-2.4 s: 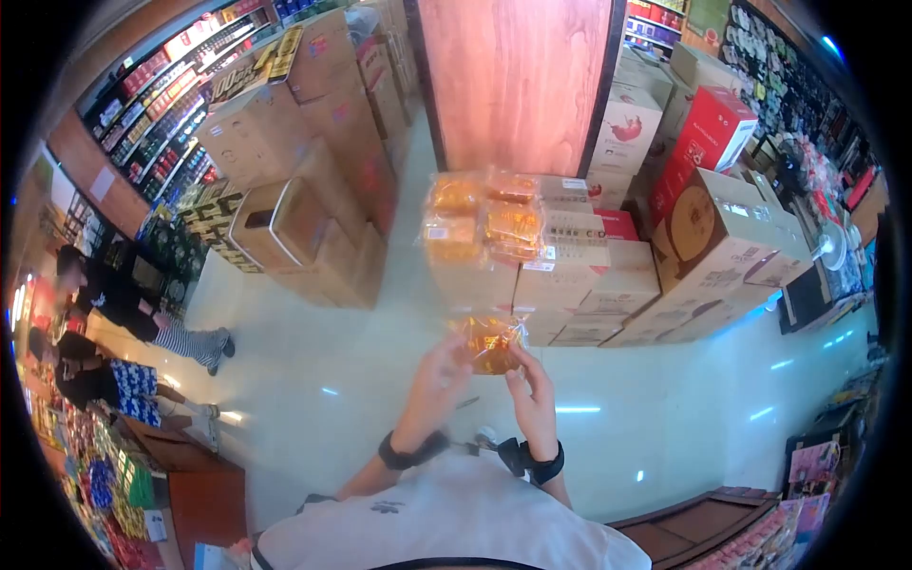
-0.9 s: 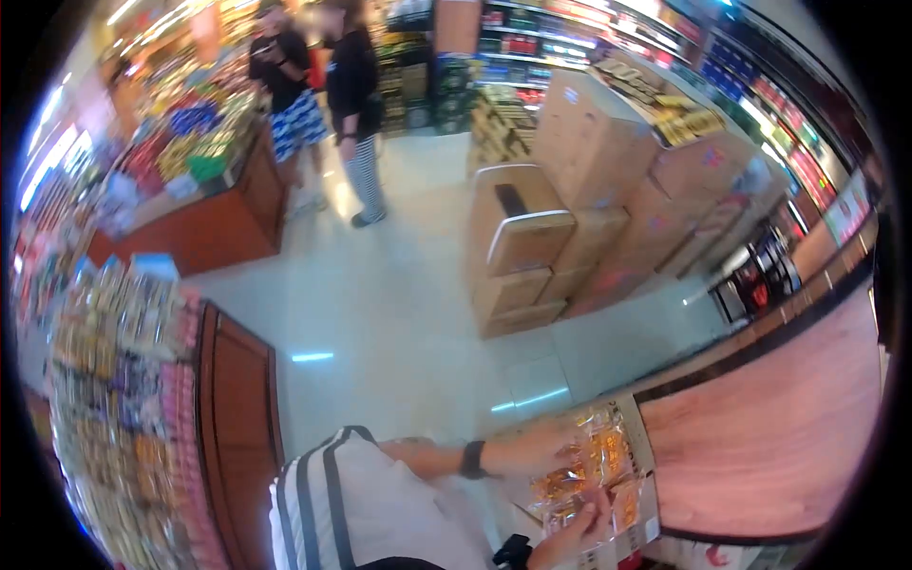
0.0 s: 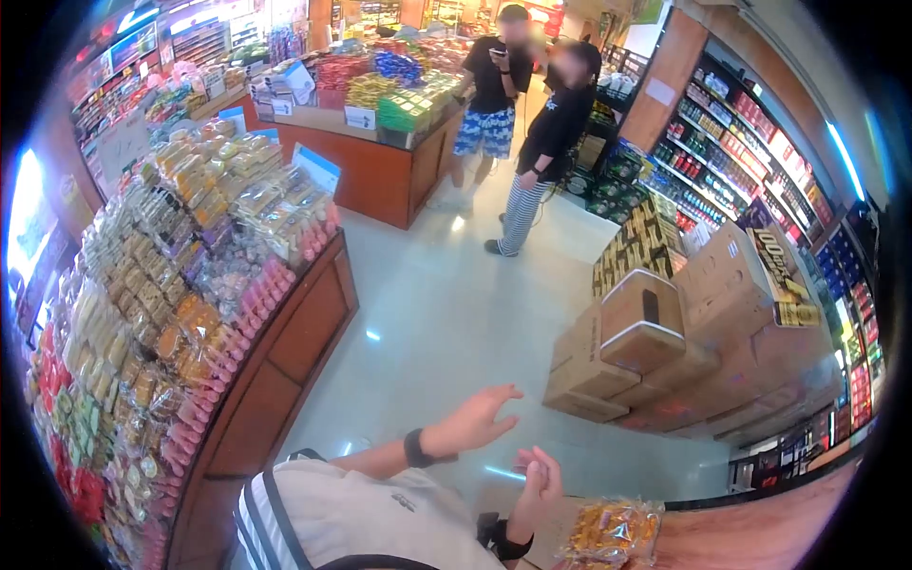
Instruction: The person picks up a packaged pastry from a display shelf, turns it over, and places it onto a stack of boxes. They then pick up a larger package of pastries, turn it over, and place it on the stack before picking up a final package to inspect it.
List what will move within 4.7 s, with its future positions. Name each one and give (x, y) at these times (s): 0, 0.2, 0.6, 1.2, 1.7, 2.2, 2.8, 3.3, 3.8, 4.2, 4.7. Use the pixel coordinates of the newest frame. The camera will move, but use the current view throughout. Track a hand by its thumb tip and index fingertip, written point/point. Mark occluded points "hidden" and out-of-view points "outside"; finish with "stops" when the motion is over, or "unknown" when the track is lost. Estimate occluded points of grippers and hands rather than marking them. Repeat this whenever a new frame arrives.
orange pastry in clear wrapper: (201, 322) (201, 322) (201, 322) (201, 322) (201, 322) (201, 322) (198, 313) (185, 313) (245, 294) (391, 426) (494, 521)
left hand: (515, 419)/(520, 394) (439, 383)/(444, 358) (285, 331)/(284, 313) (183, 338)/(179, 332) (179, 319)/(172, 320) (191, 323)/(186, 322) (187, 325)/(181, 320) (166, 331)/(156, 321) (192, 323)/(180, 289) (315, 447)/(327, 417) (447, 536)/(476, 523)
right hand: (535, 463)/(537, 449) (462, 423)/(463, 410) (311, 347)/(310, 339) (197, 325)/(194, 325) (205, 302)/(204, 300) (209, 312)/(212, 310) (208, 323)/(212, 318) (177, 315)/(180, 305) (231, 329)/(228, 316) (371, 491)/(376, 480) outside

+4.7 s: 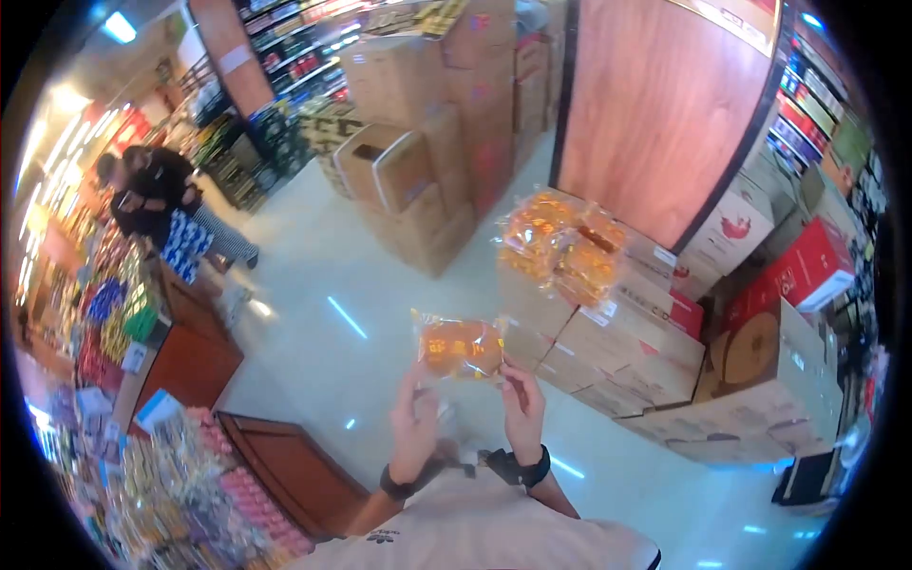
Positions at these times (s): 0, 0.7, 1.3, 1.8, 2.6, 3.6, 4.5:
orange pastry in clear wrapper: (460, 348) (536, 236) (550, 213) stops
left hand: (431, 394)/(422, 363) (493, 228)/(498, 211) (530, 192)/(531, 191) (473, 189)/(472, 177) (338, 495)/(327, 486) outside outside
right hand: (505, 386)/(503, 370) (547, 259)/(555, 243) (576, 219)/(579, 206) (566, 195)/(559, 185) (378, 454)/(367, 458) (267, 565)/(267, 567) outside

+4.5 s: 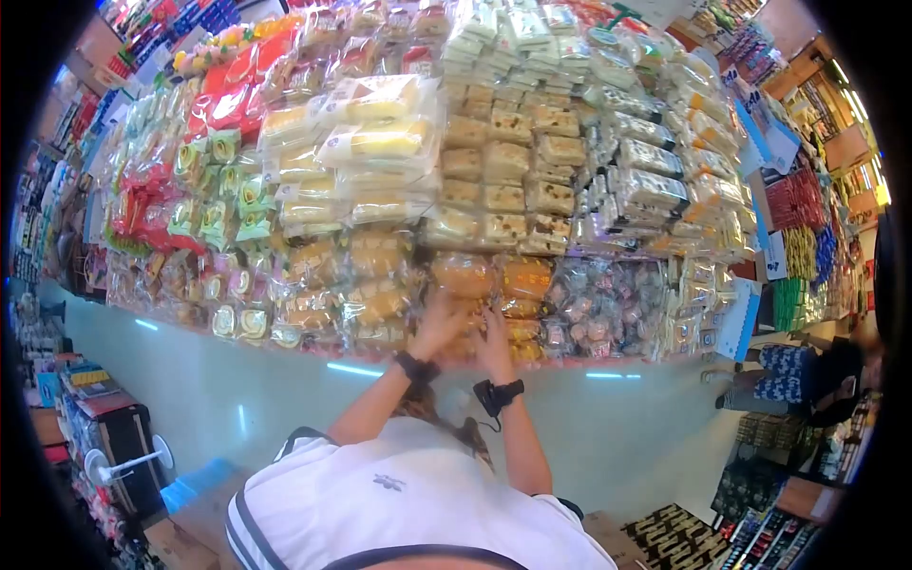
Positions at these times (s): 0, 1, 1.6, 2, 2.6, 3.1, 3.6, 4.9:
orange pastry in clear wrapper: (462, 275) (531, 317) (572, 565) outside outside outside outside outside
left hand: (468, 310)/(456, 287) (500, 324)/(509, 319) (545, 533)/(559, 527) outside outside outside outside outside
right hand: (474, 328)/(484, 308) (527, 357)/(545, 337) outside outside outside outside outside outside

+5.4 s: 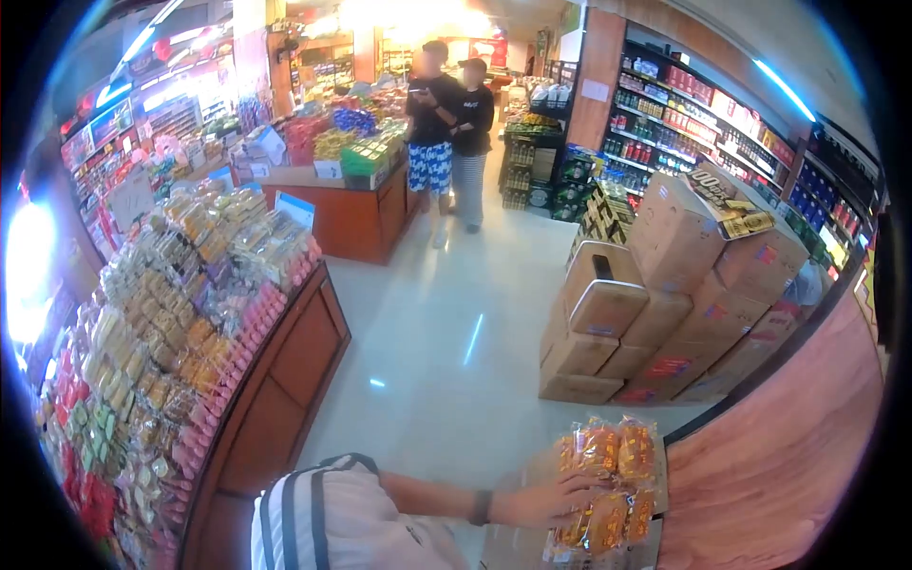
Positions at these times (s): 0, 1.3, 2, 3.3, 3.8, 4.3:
orange pastry in clear wrapper: (201, 334) (201, 334) (201, 334) (192, 329) (199, 334) (262, 395)

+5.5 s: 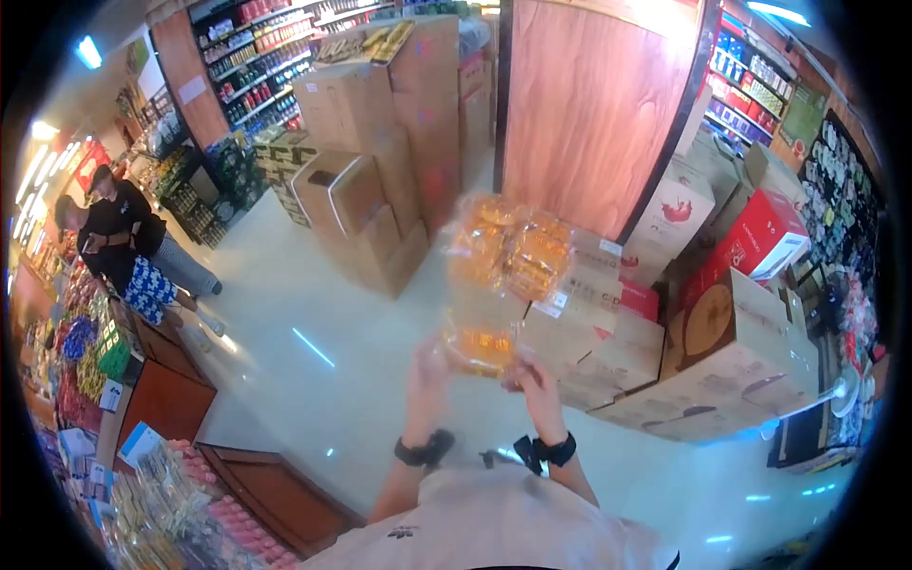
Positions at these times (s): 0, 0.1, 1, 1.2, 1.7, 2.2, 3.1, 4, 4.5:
orange pastry in clear wrapper: (480, 348) (458, 332) (553, 220) (549, 223) (545, 231) stops
left hand: (444, 359)/(439, 338) (419, 340)/(419, 322) (533, 210)/(531, 199) (530, 208)/(529, 197) (521, 216)/(516, 196) (463, 262)/(453, 247) outside (389, 386)/(374, 370) (412, 277)/(408, 259)
right hand: (522, 371)/(516, 358) (501, 353)/(495, 338) (578, 243)/(578, 235) (579, 234)/(578, 234) (591, 228)/(586, 235) (540, 257)/(536, 265) (456, 463)/(446, 466) (485, 278)/(474, 263) (503, 240)/(500, 227)

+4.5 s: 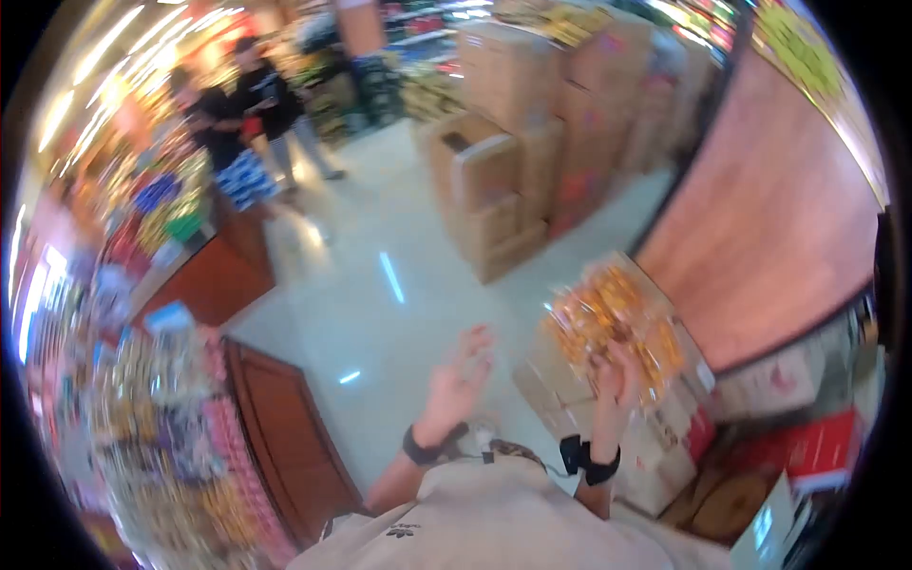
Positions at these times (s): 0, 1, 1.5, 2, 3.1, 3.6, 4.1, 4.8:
orange pastry in clear wrapper: (656, 348) (656, 348) (659, 342) (675, 343) (384, 489) (298, 538) (225, 508) (220, 508)
left hand: (486, 362)/(491, 341) (566, 318)/(579, 304) (655, 338)/(663, 301) (678, 332)/(685, 305) (348, 547)/(330, 531) outside (220, 550)/(204, 542) (210, 533)/(202, 530)
right hand: (607, 369)/(613, 349) (639, 392)/(648, 382) (670, 370)/(680, 366) (696, 367)/(697, 360) (417, 513)/(409, 490) (307, 553)/(296, 533) (223, 501)/(218, 489) (206, 494)/(205, 489)

